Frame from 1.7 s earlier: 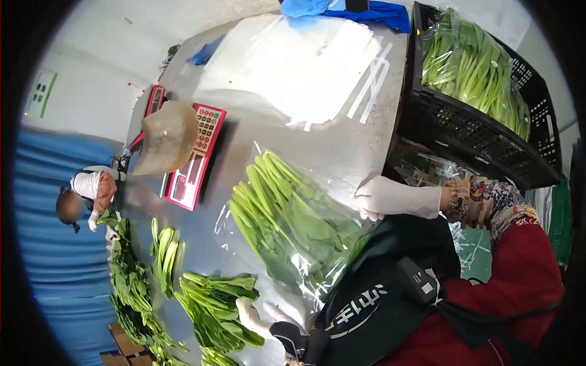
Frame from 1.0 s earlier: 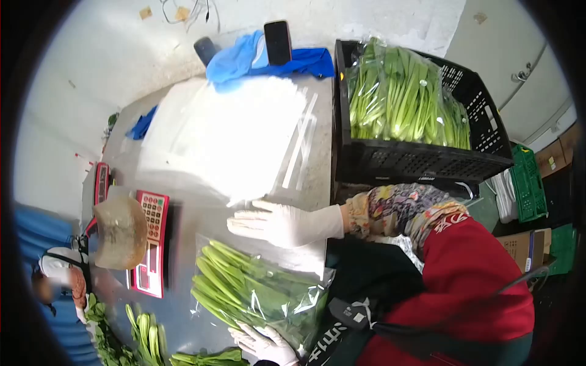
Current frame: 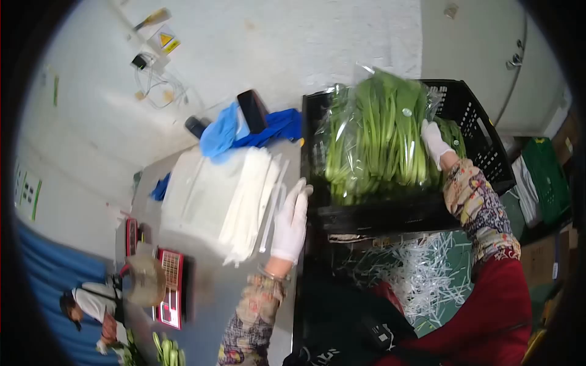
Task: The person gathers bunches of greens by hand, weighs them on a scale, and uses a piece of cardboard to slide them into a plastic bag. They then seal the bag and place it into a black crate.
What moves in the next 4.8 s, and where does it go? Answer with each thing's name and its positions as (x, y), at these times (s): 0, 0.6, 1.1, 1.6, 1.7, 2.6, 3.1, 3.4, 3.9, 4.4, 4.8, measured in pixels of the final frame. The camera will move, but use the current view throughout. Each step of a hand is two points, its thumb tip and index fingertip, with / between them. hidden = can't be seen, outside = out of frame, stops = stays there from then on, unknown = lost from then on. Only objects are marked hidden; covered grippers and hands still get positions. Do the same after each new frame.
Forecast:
clear bag of greens: (389, 133) (390, 149) (365, 157) (356, 157) stops
brown cardboard sheet: (145, 279) (145, 279) (145, 279) (145, 279) (145, 279) (145, 279) (145, 279) (145, 279) (145, 279) (170, 326) (224, 299)
bunch of leafy greens: outside outside outside outside outside outside (119, 301) (118, 301) (118, 301) (143, 332) (167, 308)
single stalk of greens: hidden hidden hidden outside outside outside outside outside (142, 285) (175, 333) hidden
left hand: (302, 198)/(301, 184) (349, 175)/(340, 180) (322, 220)/(317, 205) outside outside outside/(164, 352) (165, 346)/(156, 340) (175, 360)/(166, 352) (118, 301)/(126, 302) (162, 342)/(172, 334) (179, 311)/(185, 302)
right hand: (418, 117)/(419, 123) (420, 128)/(428, 125) (401, 139)/(391, 119) (336, 162)/(325, 152) (248, 252)/(239, 244) outside/(149, 354) (134, 291)/(128, 283) (121, 282)/(124, 264) (123, 253)/(133, 247) (167, 315)/(158, 305) (257, 305)/(230, 294)

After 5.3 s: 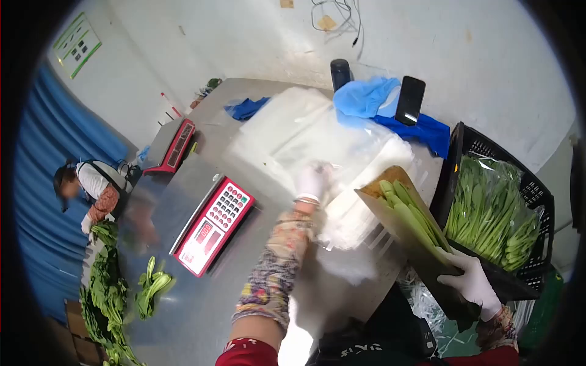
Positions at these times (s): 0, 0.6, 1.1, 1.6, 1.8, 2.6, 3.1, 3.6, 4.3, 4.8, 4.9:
brown cardboard sheet: (417, 242) (392, 247) (357, 268) (240, 330) (226, 339) (224, 338) (142, 365) (120, 301) (180, 191) (195, 199) (195, 199)
bunch of leafy greens: (414, 224) (395, 229) (362, 267) (231, 339) (210, 349) (217, 339) (115, 353) outside (173, 342) (198, 342) (205, 352)
clear plastic bag: (325, 156) (337, 162) (327, 266) (253, 304) (241, 310) (240, 333) (148, 361) (172, 323) (212, 335) (236, 333) (231, 346)
left hand: (328, 168)/(323, 165) (311, 172)/(311, 170) (331, 307)/(315, 278) (300, 339)/(309, 321) (298, 341)/(304, 333) outside/(244, 352) outside/(150, 344) (173, 341)/(161, 322) (222, 349)/(200, 325) (193, 330)/(190, 324) (212, 352)/(219, 354)
right hand: (442, 282)/(440, 249) (417, 281)/(412, 250) (397, 310)/(393, 285) (301, 343)/(284, 329) (256, 340)/(242, 329) (306, 328)/(290, 321) outside (137, 313)/(135, 284) (228, 206)/(212, 195) (250, 296)/(261, 297) (269, 325)/(286, 325)

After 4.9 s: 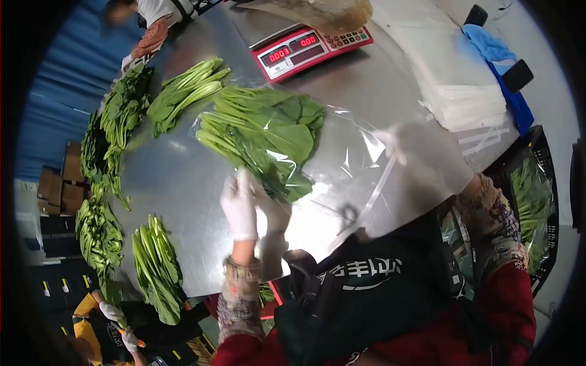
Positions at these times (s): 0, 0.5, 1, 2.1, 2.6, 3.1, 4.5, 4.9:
bunch of leafy greens: (264, 137) (264, 137) (264, 137) (263, 161) (260, 152) (266, 147) (550, 264) (532, 203)
clear plastic bag: (298, 160) (295, 152) (289, 175) (271, 163) (268, 164) (275, 160) (551, 266) (532, 203)
left hand: (250, 170)/(255, 178) (316, 229)/(327, 239) (260, 263)/(272, 273) (238, 227)/(247, 233) (241, 206)/(212, 191) (267, 188)/(241, 167) (398, 165)/(399, 163) (407, 185)/(404, 182)
right hand: (379, 140)/(392, 153) (343, 252)/(337, 247) (479, 239)/(478, 236) (336, 147)/(337, 151) (327, 140)/(334, 151) (313, 125)/(296, 100) (535, 277)/(534, 275) (534, 266)/(534, 265)

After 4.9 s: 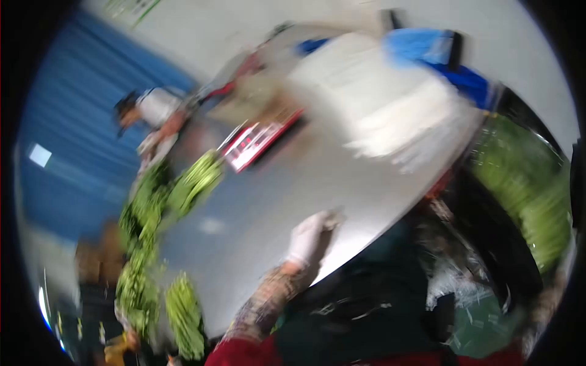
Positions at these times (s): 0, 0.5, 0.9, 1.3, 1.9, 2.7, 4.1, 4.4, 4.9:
bunch of leafy greens: (195, 183) (195, 183) (195, 183) (202, 178) (210, 204) (226, 93) (258, 108) stops
few loose stalks of greens: hidden hidden hidden hidden hidden (213, 148) (225, 190) (219, 137) (233, 107)
small leafy sprig: hidden hidden hidden hidden (181, 220) (181, 220) (172, 214) (171, 175) hidden
left hand: (330, 221)/(332, 219) (260, 228)/(264, 222) (211, 199)/(191, 176) (202, 186)/(196, 161) (206, 204)/(204, 200) (222, 197)/(211, 182) (203, 199)/(205, 182) (192, 148)/(182, 131) (193, 105)/(209, 99)
right hand: (561, 234)/(562, 232) (556, 179)/(560, 174) (328, 189)/(319, 188) (290, 198)/(280, 200) (243, 212)/(239, 186) (214, 103)/(209, 89) (224, 124)/(220, 98) (195, 142)/(199, 131) (217, 106)/(212, 97)

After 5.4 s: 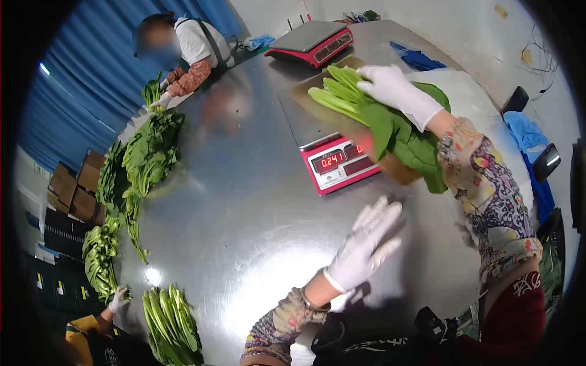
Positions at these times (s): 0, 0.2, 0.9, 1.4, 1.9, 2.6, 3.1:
brown cardboard sheet: (366, 135) (366, 135) (366, 135) (366, 135) (366, 135) (366, 135) (361, 175)
bunch of leafy greens: (380, 114) (380, 114) (380, 114) (380, 114) (380, 114) (380, 114) (391, 174)
few loose stalks of greens: (394, 124) (392, 129) (392, 129) (392, 129) (392, 129) (392, 129) (400, 184)
single stalk of greens: hidden hidden (209, 190) (209, 190) (289, 162) (354, 127) (363, 199)
left hand: (395, 243)/(396, 206) (357, 285)/(360, 263) (327, 321)/(326, 306) (233, 206)/(235, 191) (220, 114)/(225, 112) (309, 120)/(321, 140) (353, 203)/(356, 222)
right hand: (362, 84)/(359, 69) (353, 106)/(349, 100) outside (363, 263)/(354, 255) (321, 218)/(327, 150) (379, 57)/(390, 53) (403, 155)/(406, 146)

